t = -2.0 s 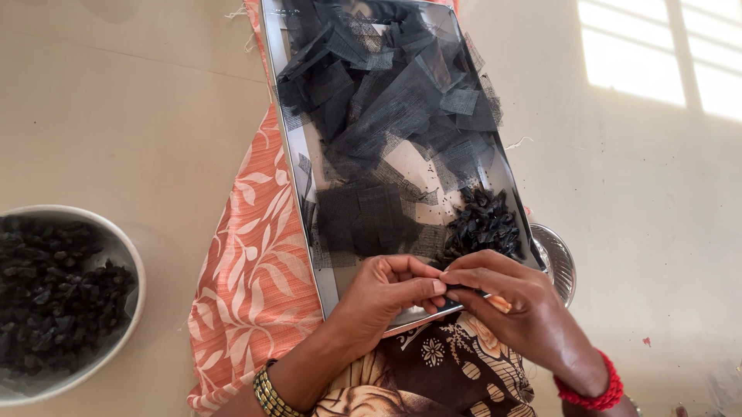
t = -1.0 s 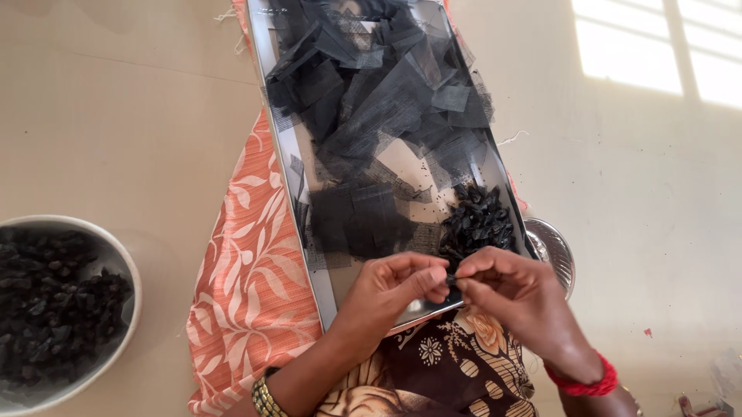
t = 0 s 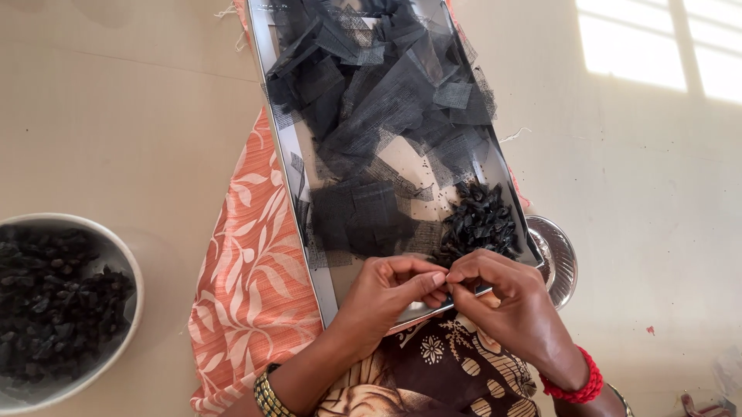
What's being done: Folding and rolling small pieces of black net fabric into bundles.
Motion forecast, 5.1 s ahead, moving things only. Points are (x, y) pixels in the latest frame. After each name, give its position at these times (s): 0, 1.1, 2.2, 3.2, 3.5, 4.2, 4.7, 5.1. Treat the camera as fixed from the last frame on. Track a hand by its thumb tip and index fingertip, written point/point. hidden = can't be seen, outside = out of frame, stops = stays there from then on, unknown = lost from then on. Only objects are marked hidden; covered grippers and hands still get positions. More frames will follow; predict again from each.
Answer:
small black net piece: hidden (393, 233) (411, 258) (421, 271) (417, 273) stops
left hand: (439, 278)/(449, 278) (399, 253)/(398, 227) (401, 251)/(414, 246) (413, 259)/(427, 257) (411, 264)/(424, 257) (410, 266)/(424, 263) stops
right hand: (455, 287)/(453, 280) (469, 240)/(467, 224) (468, 245)/(464, 229) (502, 278)/(503, 268) (516, 274)/(510, 274) (502, 284)/(506, 278) (510, 289)/(509, 286) (517, 285)/(513, 285)

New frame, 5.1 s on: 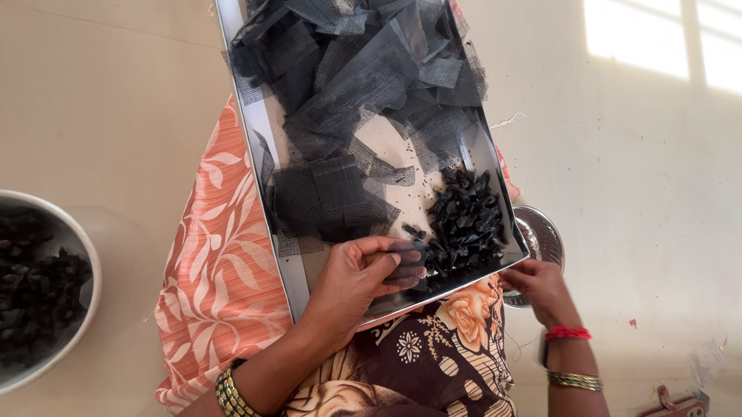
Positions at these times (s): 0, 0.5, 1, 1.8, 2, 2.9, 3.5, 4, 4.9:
small black net piece: (405, 262) (415, 264) (408, 265) (410, 262) (411, 260) (421, 256) stops
left hand: (397, 255)/(415, 249) (403, 256)/(419, 249) (403, 256)/(422, 254) (404, 255)/(419, 250) (401, 253)/(417, 248) (418, 256)/(417, 241) (412, 255)/(419, 250) stops
right hand: (508, 271)/(504, 271) (459, 256)/(447, 247) (439, 265)/(421, 252) (567, 244)/(561, 235) (556, 246)/(560, 239) (440, 251)/(428, 244) (434, 254)/(426, 252) (436, 256)/(427, 250) (437, 264)/(427, 253)

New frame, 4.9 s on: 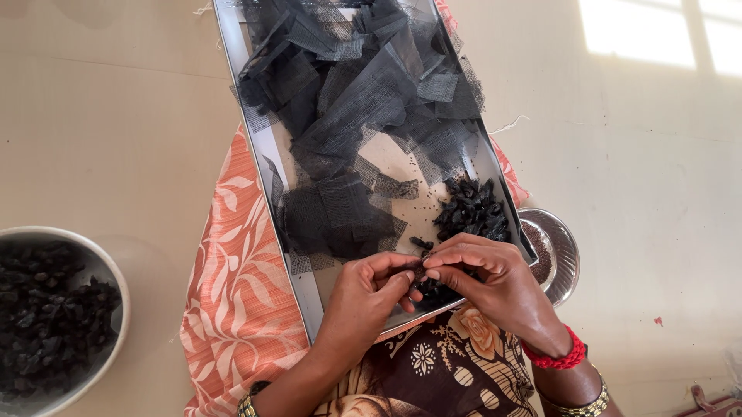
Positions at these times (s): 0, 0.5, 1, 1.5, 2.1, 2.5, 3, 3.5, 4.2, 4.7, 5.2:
left hand: (411, 273)/(425, 266) (410, 270)/(425, 266) (422, 269)/(425, 262) (409, 269)/(417, 264) (414, 276)/(412, 271) (420, 277)/(416, 251) (418, 273)/(411, 256) (421, 275)/(418, 251) (420, 277)/(424, 268) (423, 278)/(426, 275) (431, 283)/(431, 267)
right hand: (436, 276)/(425, 265) (438, 265)/(430, 257) (441, 259)/(439, 251) (443, 264)/(434, 254) (432, 274)/(428, 263) (436, 272)/(426, 259) (438, 269)/(431, 256) (429, 285)/(416, 258) (436, 277)/(427, 268) stops

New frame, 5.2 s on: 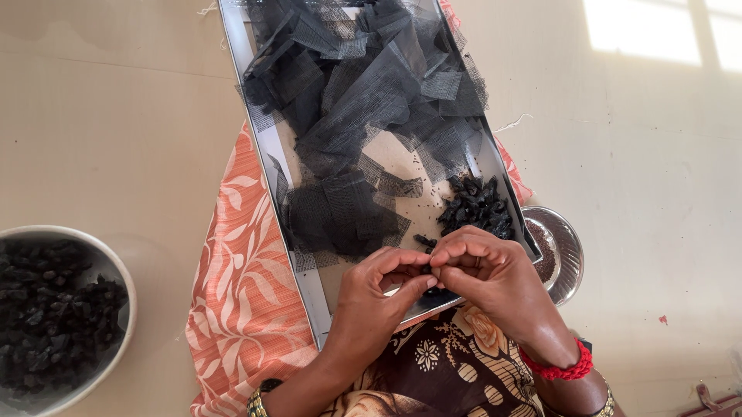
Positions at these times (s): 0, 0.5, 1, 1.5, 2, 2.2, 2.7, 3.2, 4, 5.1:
small black net piece: (430, 271) (436, 281) (442, 284) (446, 282) (442, 289) (444, 288) (446, 282) (442, 284) (443, 285) (438, 275)
left hand: (432, 281)/(431, 265) (429, 280)/(432, 273) (435, 288)/(440, 278) (439, 293)/(437, 287) (437, 293)/(436, 291) (437, 293)/(435, 286) (422, 270)/(431, 252) (434, 291)/(437, 282) (431, 286)/(438, 276) (420, 270)/(435, 263)
right hand: (441, 271)/(433, 264) (445, 296)/(432, 273) (448, 293)/(446, 280) (453, 281)/(452, 278) (449, 296)/(448, 281) (451, 290)/(450, 283) (453, 284)/(448, 283) (451, 288)/(444, 281) (456, 287)/(447, 280) (451, 280)/(443, 270)

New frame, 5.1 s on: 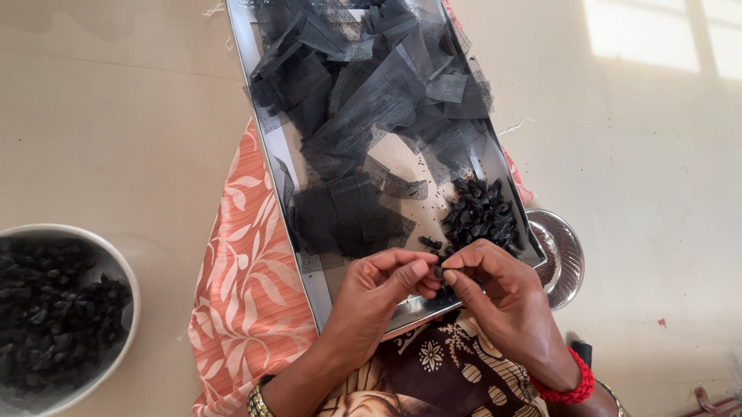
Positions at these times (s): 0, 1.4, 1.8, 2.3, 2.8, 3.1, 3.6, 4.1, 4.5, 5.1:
small black net piece: hidden (408, 254) (407, 248) (433, 240) (430, 259) (429, 265) (425, 258) (431, 272) (427, 278) (429, 278)
left hand: (422, 267)/(436, 261) (407, 250)/(415, 247) (397, 254)/(407, 240) (420, 254)/(421, 238) (421, 256)/(428, 252) (424, 255)/(433, 253) (417, 257)/(432, 253) (422, 270)/(434, 264) stops
right hand: (452, 278)/(445, 268) (425, 213)/(423, 198) (364, 195)/(353, 164) (447, 251)/(441, 243) (561, 240)/(558, 235) (507, 271)/(510, 268) (521, 271)/(516, 268) (490, 265)/(476, 256) (446, 271)/(433, 263) (452, 274)/(442, 263)

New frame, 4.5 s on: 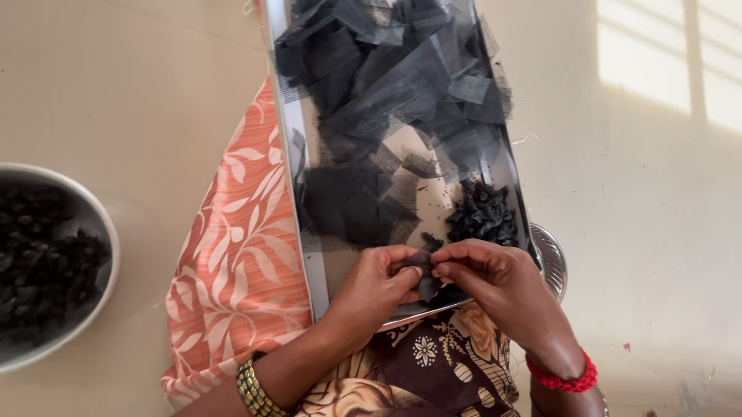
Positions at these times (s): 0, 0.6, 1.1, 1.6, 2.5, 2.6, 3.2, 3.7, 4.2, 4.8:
small black net piece: (425, 276) (427, 276) (429, 276) (429, 275) (432, 285) (434, 284) (432, 273) (443, 273) (436, 272) (447, 265)
left hand: (422, 269)/(435, 266) (423, 270)/(438, 266) (423, 270)/(439, 267) (419, 272)/(436, 272) (427, 279)/(440, 276) (427, 278)/(439, 273) (418, 267)/(429, 262) (420, 269)/(436, 266) (421, 268)/(435, 266) (449, 282)/(449, 256)
right hand: (447, 270)/(434, 261) (453, 273)/(443, 261) (456, 275)/(445, 261) (569, 254)/(576, 240) (444, 275)/(436, 262) (450, 275)/(442, 267) (454, 268)/(442, 259) (463, 270)/(449, 263) (455, 280)/(448, 266) (476, 270)/(468, 258)

